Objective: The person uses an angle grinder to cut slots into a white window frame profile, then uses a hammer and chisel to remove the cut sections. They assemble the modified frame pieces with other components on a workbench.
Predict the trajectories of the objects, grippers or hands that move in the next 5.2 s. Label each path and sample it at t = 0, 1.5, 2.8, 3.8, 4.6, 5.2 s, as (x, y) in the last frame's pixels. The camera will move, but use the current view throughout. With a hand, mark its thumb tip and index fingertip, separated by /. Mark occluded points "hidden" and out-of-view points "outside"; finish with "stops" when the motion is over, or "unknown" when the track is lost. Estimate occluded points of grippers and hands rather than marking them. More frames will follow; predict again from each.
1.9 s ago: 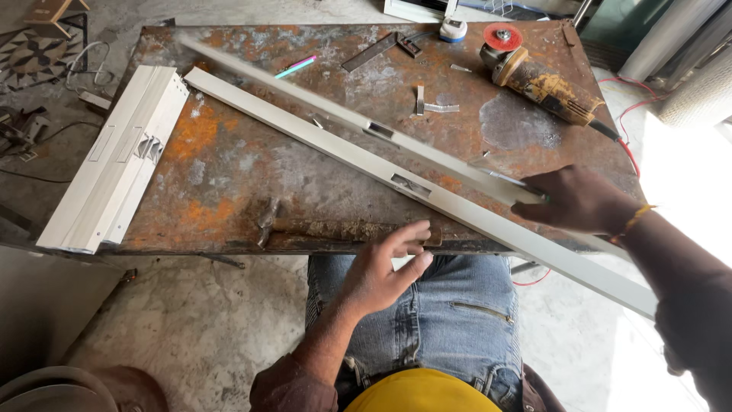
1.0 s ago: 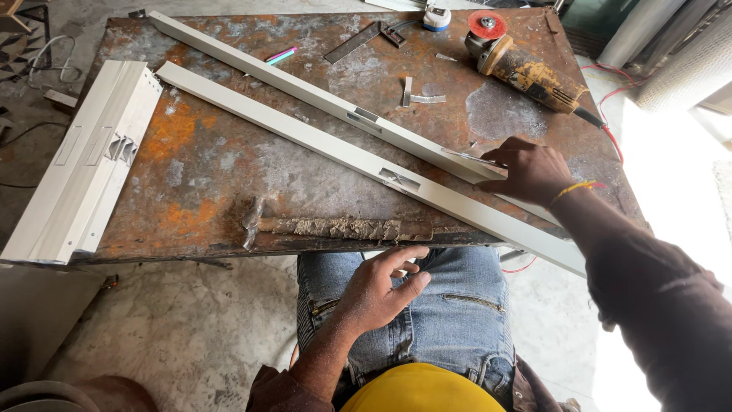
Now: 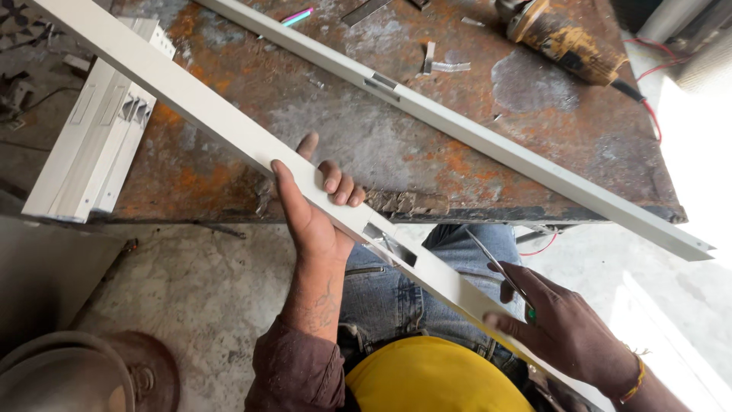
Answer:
green-handled screwdriver: (509, 279) (424, 269) (429, 258) (446, 245) (468, 214) (408, 240)
left hand: (273, 160)/(315, 129) (253, 172)/(301, 121) (247, 178)/(305, 119) (252, 177)/(310, 123) (255, 174)/(311, 126) (285, 162)/(317, 127)
right hand: (495, 320)/(504, 279) (448, 300)/(421, 255) (459, 281)/(423, 242) (428, 305)/(417, 242) (462, 274)/(445, 214) (392, 270)/(387, 225)

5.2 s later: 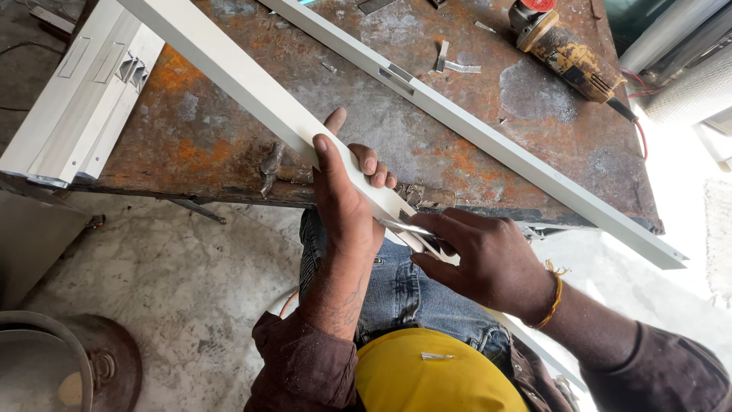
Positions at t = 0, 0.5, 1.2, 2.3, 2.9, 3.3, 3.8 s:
long white slotted frame profile: (412, 229) (410, 225) (419, 232) (427, 230) (441, 228) (472, 270) (505, 299)
green-handled screwdriver: (432, 235) (423, 240) (442, 246) (457, 234) (465, 221) (507, 266) (540, 286)
left hand: (317, 141)/(344, 110) (338, 149)/(351, 110) (363, 153)/(369, 116) (387, 157)/(385, 122) (430, 246)/(441, 261) (445, 341)/(432, 344) (413, 322)/(418, 324)
right hand: (414, 263)/(411, 217) (411, 262)/(422, 229) (431, 265)/(437, 253) (431, 258)/(449, 253) (436, 250)/(458, 248) (471, 294)/(477, 283) (501, 311)/(509, 304)

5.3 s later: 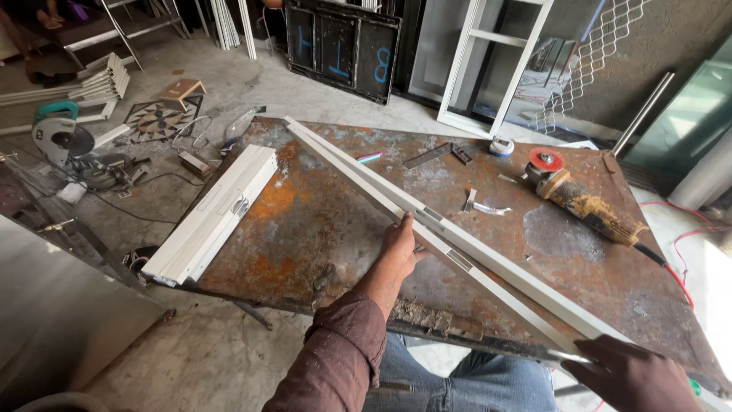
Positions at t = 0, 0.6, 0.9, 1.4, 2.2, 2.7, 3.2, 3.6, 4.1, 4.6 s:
long white slotted frame profile: (431, 217) (431, 217) (431, 217) (431, 217) (431, 217) (431, 217) (431, 217) (438, 200) (452, 188) (473, 191)
long white slotted frame profile: (457, 260) (429, 224) (428, 218) (428, 222) (427, 219) (427, 219) (427, 219) (432, 211) (451, 199) (474, 202)
green-handled screwdriver: (618, 368) (550, 281) (539, 276) (538, 279) (545, 287) (567, 311) (548, 354) (655, 337) (629, 290) (549, 327)
pair of short white frame profiles: (208, 208) (208, 208) (208, 208) (208, 208) (210, 207) (230, 188) (415, 263) (424, 263) (434, 265) (435, 263)
left hand: (408, 213)/(416, 219) (385, 213)/(371, 203) (379, 203)/(372, 199) (405, 184)/(393, 178) (217, 244)/(168, 223) (227, 234)/(195, 202) (357, 286)/(377, 230) (369, 273)/(389, 227) (389, 278)/(406, 256) (396, 275)/(409, 251)
right hand: (573, 373)/(578, 349) (520, 284)/(529, 269) (514, 283)/(531, 266) (510, 282)/(531, 264) (523, 302)/(542, 273) (537, 317)/(558, 300) (518, 347)/(526, 323) (602, 323)/(611, 294) (596, 292)/(614, 262) (522, 324)/(522, 312)

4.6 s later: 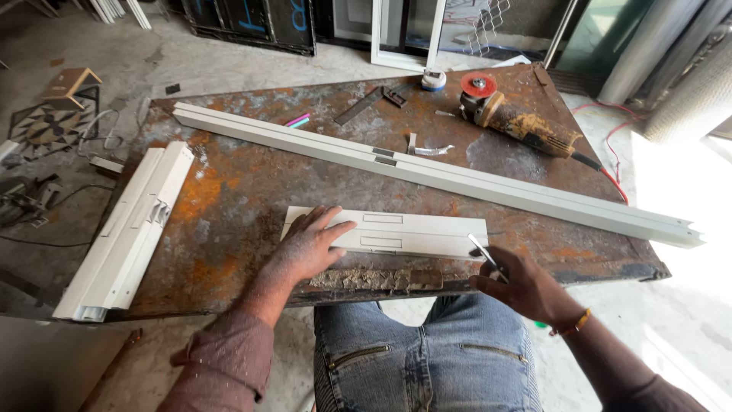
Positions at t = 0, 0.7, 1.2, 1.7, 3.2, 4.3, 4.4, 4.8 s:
green-handled screwdriver: (501, 272) (283, 292) (212, 269) (335, 204) (377, 180) (376, 194) (376, 197) (379, 201)
hammer with worn wooden handle: (349, 279) (352, 284) (339, 297) (502, 284) (479, 192) (484, 180) (485, 187) (481, 172)
left hand: (346, 252)/(355, 224) (285, 294)/(276, 281) (220, 260)/(209, 240) (345, 206)/(345, 195) (387, 178)/(379, 183) (388, 197)/(383, 198) (387, 201)/(382, 202) (391, 206)/(383, 206)
right hand: (475, 276)/(475, 263) (375, 299)/(384, 276) (378, 318)/(383, 295) (502, 348)/(495, 313) (494, 235)/(483, 173) (516, 244)/(503, 162) (522, 248)/(506, 166) (510, 237)/(502, 151)

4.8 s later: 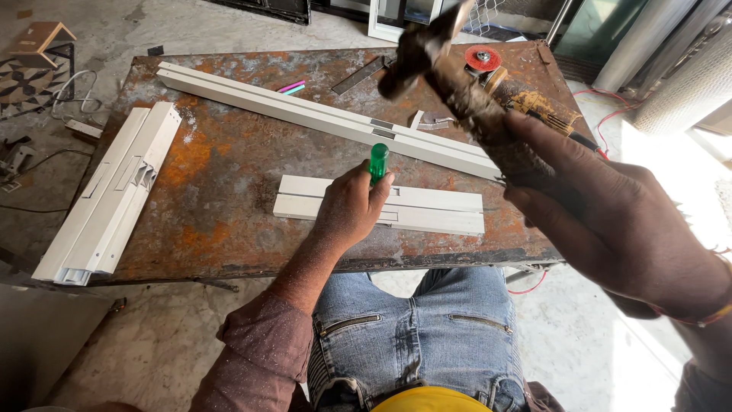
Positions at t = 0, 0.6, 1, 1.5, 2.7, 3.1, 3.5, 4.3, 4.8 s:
green-handled screwdriver: (377, 172) (330, 166) (340, 183) (369, 233) (401, 200) hidden hidden (420, 217) (443, 178)
hammer with worn wooden handle: (498, 132) (467, 188) (337, 262) hidden (336, 263) stops
pair of short white frame profiles: (383, 206) (383, 206) (383, 206) (383, 206) (374, 209) (353, 209) (371, 208) stops
left hand: (390, 177)/(381, 177) (347, 162)/(346, 160) (358, 187)/(345, 159) (365, 243)/(361, 210) (360, 197)/(340, 164) (355, 200)/(340, 164) (359, 194)/(340, 164) (353, 190)/(341, 167) (354, 191)/(343, 171)
right hand: (519, 204)/(518, 113) (493, 246)/(469, 186) (337, 275)/(326, 261) (403, 256)/(414, 232) (407, 191)/(419, 187) (374, 221)/(379, 212) (395, 208)/(404, 200) (431, 228)/(422, 215) (453, 185)/(449, 175)

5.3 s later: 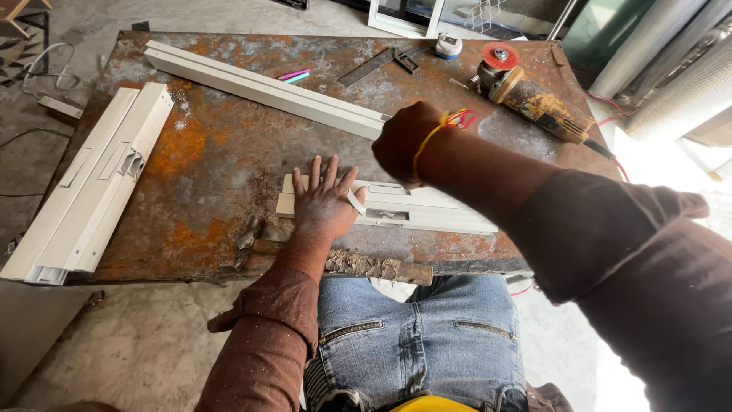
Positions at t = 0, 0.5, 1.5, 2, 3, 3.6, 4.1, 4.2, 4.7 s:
green-handled screwdriver: (464, 189) (467, 195) (428, 188) (425, 183) (426, 182) (424, 180) (423, 186) (425, 181) (427, 177)
small white cut-out strip: (357, 204) (357, 204) (351, 209) (357, 182) (339, 168) (309, 152) (358, 135) (406, 104) (461, 128)
small white cut-out strip: hidden (390, 189) (390, 189) (390, 189) (358, 178) (335, 153) (366, 138) (416, 109) (473, 126)
left hand: (364, 188)/(352, 166) (364, 191)/(352, 168) (346, 196)/(328, 199) (352, 168)/(347, 165) (347, 168)/(338, 173) (317, 147)/(306, 144) (327, 97)/(322, 110) (359, 64)/(345, 76) (372, 186)/(372, 177)
right hand: (416, 177)/(416, 165) (470, 202)/(458, 185) (422, 201)/(419, 184) (422, 201)/(418, 185) (421, 197)/(416, 183) (421, 198)/(416, 184) (420, 199)/(414, 184) (420, 199)/(415, 183) (431, 195)/(423, 180)

